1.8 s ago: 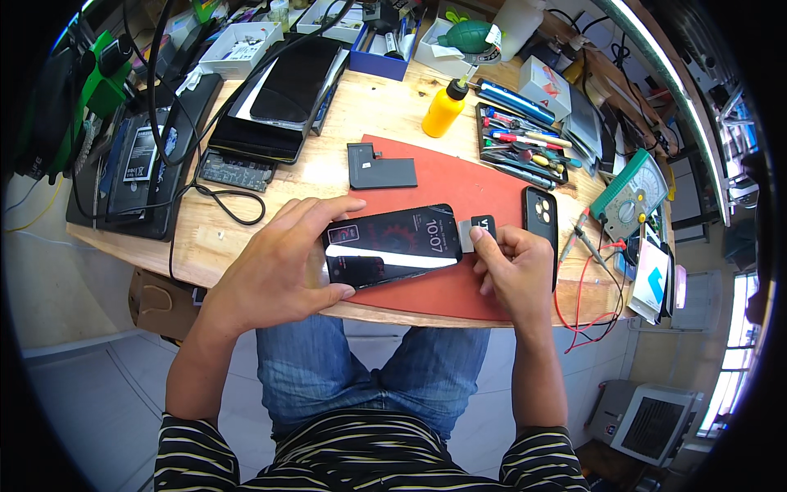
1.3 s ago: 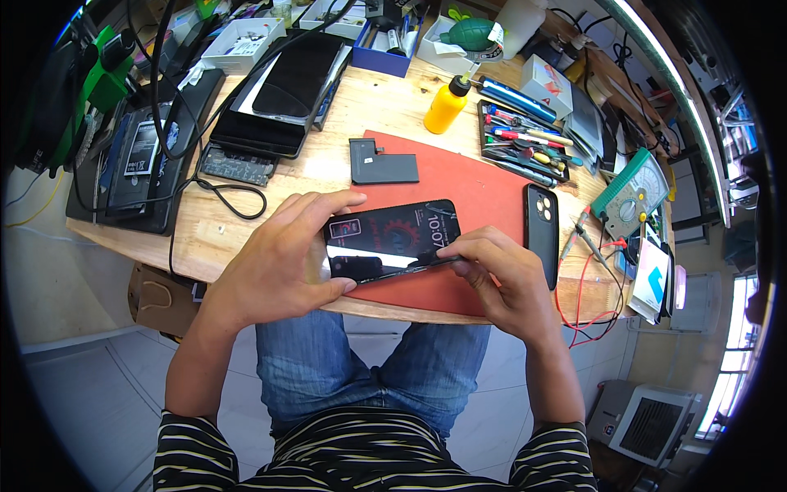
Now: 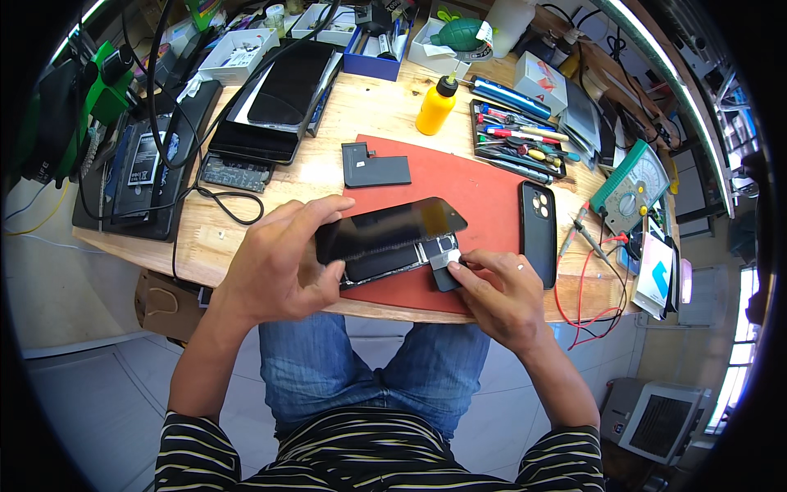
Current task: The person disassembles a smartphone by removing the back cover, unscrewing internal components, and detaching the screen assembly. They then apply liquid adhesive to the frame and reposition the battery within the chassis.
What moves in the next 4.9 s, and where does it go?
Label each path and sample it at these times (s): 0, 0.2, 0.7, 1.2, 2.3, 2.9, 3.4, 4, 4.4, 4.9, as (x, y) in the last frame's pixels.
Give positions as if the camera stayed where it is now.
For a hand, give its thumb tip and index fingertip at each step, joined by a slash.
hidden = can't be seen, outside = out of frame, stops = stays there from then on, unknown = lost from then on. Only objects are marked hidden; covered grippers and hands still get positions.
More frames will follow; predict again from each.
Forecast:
smartphone screen assembly: (391, 228) (391, 215) (379, 192) (397, 200) stops
small black and silver pry card: (445, 272) (472, 266) (495, 261) (489, 276) (492, 259) stops
precision screwdriver with red cap: hidden hidden hidden hidden hidden (536, 152) (565, 122) (432, 231) stops
left hand: (333, 267)/(347, 199) (331, 243)/(343, 197) (314, 202)/(317, 181) (325, 210)/(324, 192) (329, 224)/(330, 206) (333, 222)/(337, 209) (340, 221)/(344, 207) (351, 227)/(355, 215) stops
right hand: (469, 286)/(452, 263) (485, 278)/(478, 257) (504, 257)/(511, 230) (475, 275)/(483, 237) (536, 115)/(535, 111) (538, 159)/(530, 148) (577, 103)/(581, 99) (416, 241)/(432, 215) (413, 238)/(426, 215) (402, 238)/(419, 219)

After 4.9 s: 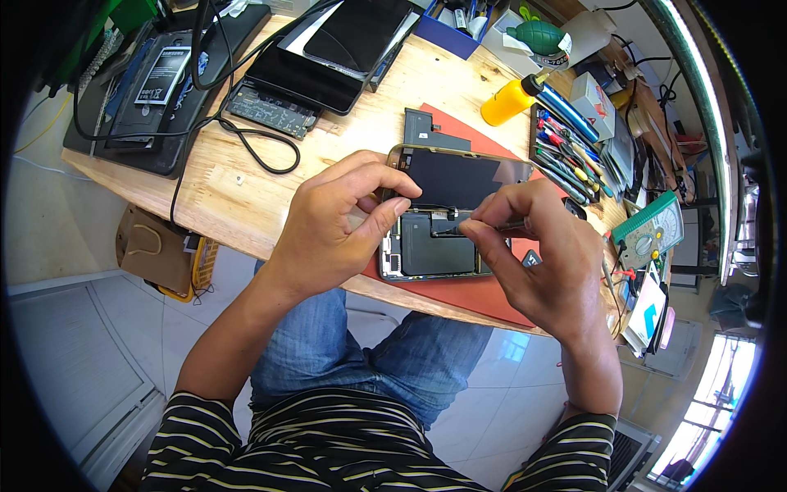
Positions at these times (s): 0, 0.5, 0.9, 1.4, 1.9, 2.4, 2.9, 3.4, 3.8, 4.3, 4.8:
precision screwdriver with red cap: (502, 225) (499, 220) (499, 225) (486, 240) (514, 211) (513, 202) (517, 196) (519, 193) (517, 213) (515, 201) (472, 248)
left hand: (404, 206)/(411, 190) (393, 228)/(406, 210) (401, 256)/(416, 231) (389, 274)/(394, 258) (393, 251)/(408, 223) (398, 224)/(414, 203) (395, 225)/(412, 207) (389, 226)/(409, 206) (390, 251)/(414, 231) (390, 251)/(411, 229) (392, 279)/(404, 252)
right hand: (466, 229)/(494, 215) (468, 222)/(485, 193) (482, 236)/(491, 201) (471, 255)/(482, 214) (509, 219)/(515, 186) (507, 210)/(508, 177) (487, 190)/(501, 176) (496, 202)/(518, 176) (509, 219)/(523, 187) (508, 210)/(519, 180) (459, 259)/(471, 226)

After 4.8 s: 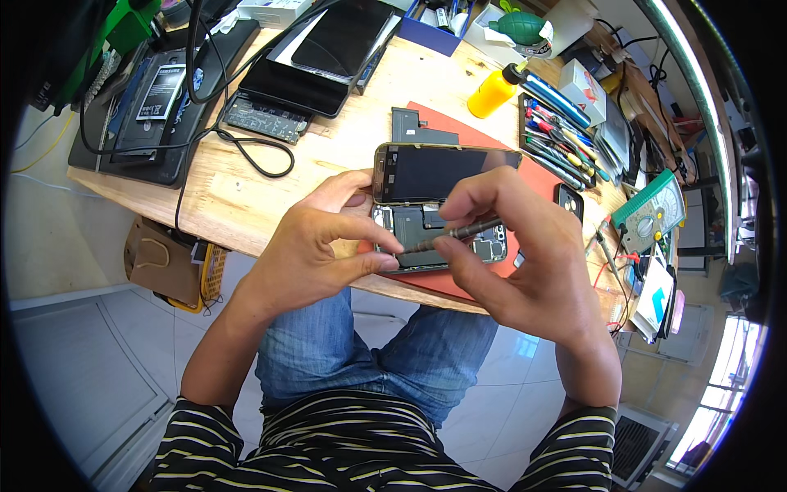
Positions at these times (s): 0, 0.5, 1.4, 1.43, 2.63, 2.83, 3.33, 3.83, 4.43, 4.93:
precision screwdriver with red cap: (460, 234) (510, 206) (501, 205) (505, 204) (523, 206) (519, 209) (517, 207) (516, 208) (451, 236) (537, 209)
left hand: (389, 273)/(398, 246) (379, 268)/(387, 248) (379, 260)/(387, 241) (379, 258)/(387, 241) (376, 264)/(388, 244) (378, 264)/(386, 244) (378, 263)/(386, 242) (378, 259)/(389, 240) (381, 270)/(390, 247) (378, 267)/(390, 244)
right hand: (449, 246)/(456, 212) (503, 213)/(509, 185) (504, 213)/(504, 186) (509, 214)/(507, 187) (523, 213)/(528, 184) (517, 218)/(523, 187) (486, 209)/(505, 190) (514, 220)/(521, 183) (443, 249)/(444, 218) (539, 218)/(543, 189)

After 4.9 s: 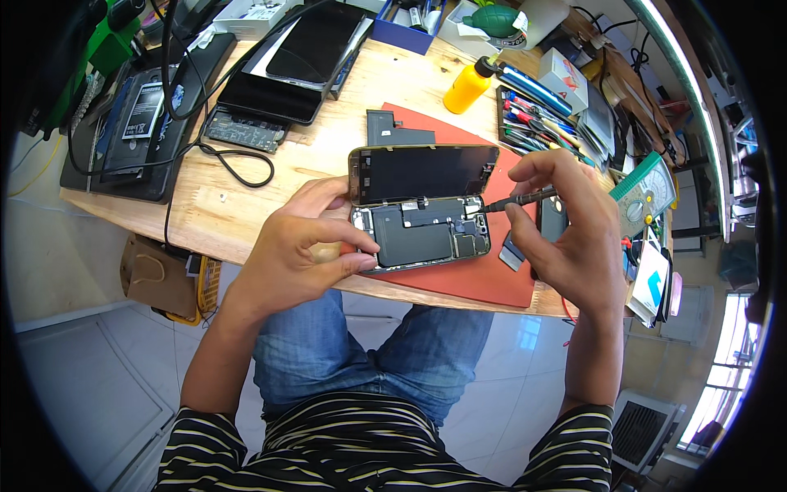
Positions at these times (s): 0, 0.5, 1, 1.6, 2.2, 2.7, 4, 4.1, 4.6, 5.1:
precision screwdriver with red cap: (516, 200) (513, 200) (508, 199) (507, 198) (511, 196) (508, 201) (463, 224) (493, 202) (516, 183) (515, 180)
left hand: (362, 268)/(372, 245) (365, 259)/(374, 239) (358, 249)/(368, 235) (358, 248)/(368, 236) (360, 249)/(369, 235) (360, 246)/(368, 233) (366, 269)/(371, 248) (366, 271)/(372, 248) (366, 259)/(371, 233) (359, 245)/(370, 232)
right hand: (519, 209)/(521, 180) (513, 208)/(512, 179) (508, 205)/(511, 178) (503, 200)/(503, 174) (494, 200)/(499, 178) (496, 190)/(513, 178) (455, 239)/(453, 202) (497, 209)/(499, 172) (513, 193)/(515, 159) (513, 191)/(511, 158)

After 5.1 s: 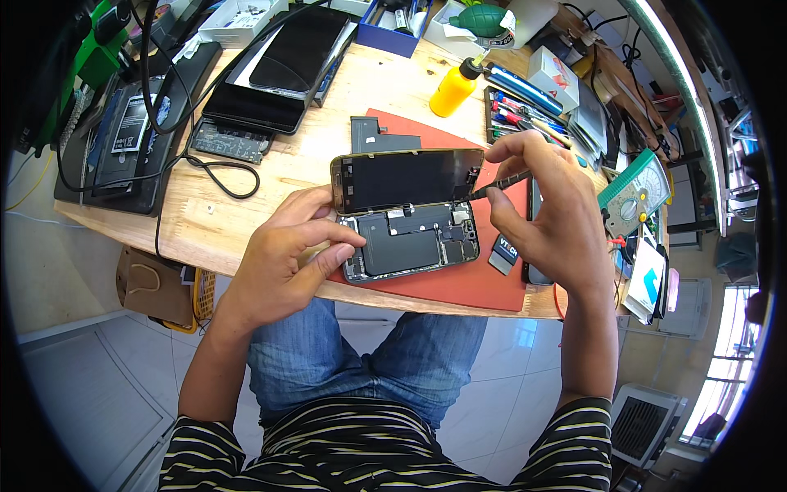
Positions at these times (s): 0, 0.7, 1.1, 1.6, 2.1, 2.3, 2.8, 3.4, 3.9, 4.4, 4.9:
smartphone body: (409, 242) (409, 241) (407, 243) (408, 240) (410, 240) (407, 242) (400, 242) (390, 244) (394, 244) (400, 242) (402, 242)
precision screwdriver with red cap: (502, 184) (501, 178) (504, 184) (455, 234) (539, 211) (608, 199) (459, 257) (423, 260) (426, 267) (446, 260) (446, 265)
left hand: (347, 254)/(357, 240) (345, 252)/(359, 242) (347, 250)/(357, 241) (357, 281)/(365, 252) (354, 280)/(360, 254) (349, 251)/(365, 214) (350, 207)/(343, 139) (351, 207)/(356, 143) stops
right hand: (500, 195)/(498, 162) (492, 190)/(498, 161) (501, 196)/(508, 162) (447, 255)/(446, 216) (520, 218)/(546, 179) (620, 194)/(625, 188) (447, 254)/(449, 231) (436, 238)/(432, 223) (433, 239)/(428, 224) (445, 231)/(442, 216) (450, 234)/(441, 217)

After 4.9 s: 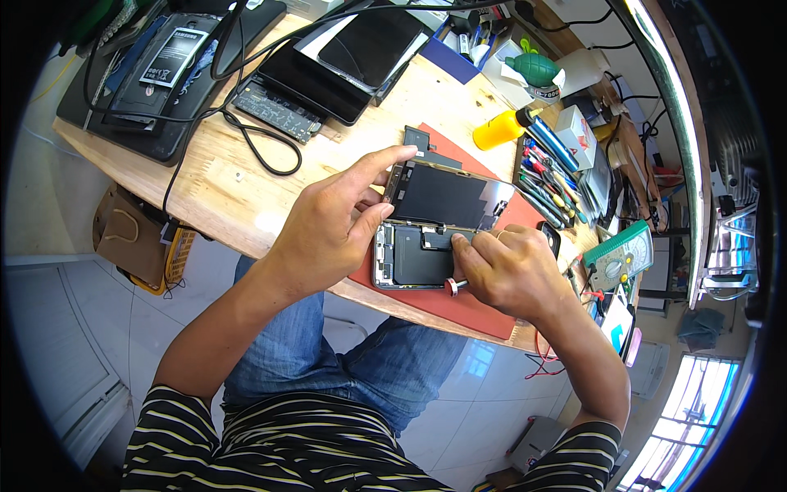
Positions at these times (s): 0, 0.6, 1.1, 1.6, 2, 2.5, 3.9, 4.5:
precision screwdriver with red cap: (455, 285) (472, 275) (481, 274) (482, 280) (500, 295) (578, 239) (563, 260) (562, 266)
metal connector shield plate: (438, 241) (445, 244) (445, 243) (446, 243) (462, 252) (538, 229) (523, 232) (523, 232)
left hand: (385, 207)/(407, 149) (387, 207)/(409, 146) (382, 211)/(401, 150) (383, 212)/(404, 152) (385, 210)/(410, 150) (380, 210)/(405, 149) (369, 208)/(383, 146) (379, 213)/(393, 148)
right hand: (463, 258)/(461, 241) (471, 253)/(474, 229) (481, 256)/(476, 236) (476, 257)/(474, 244) (489, 259)/(486, 249) (541, 234)/(542, 238) (554, 256)/(562, 249) (469, 274)/(471, 266)

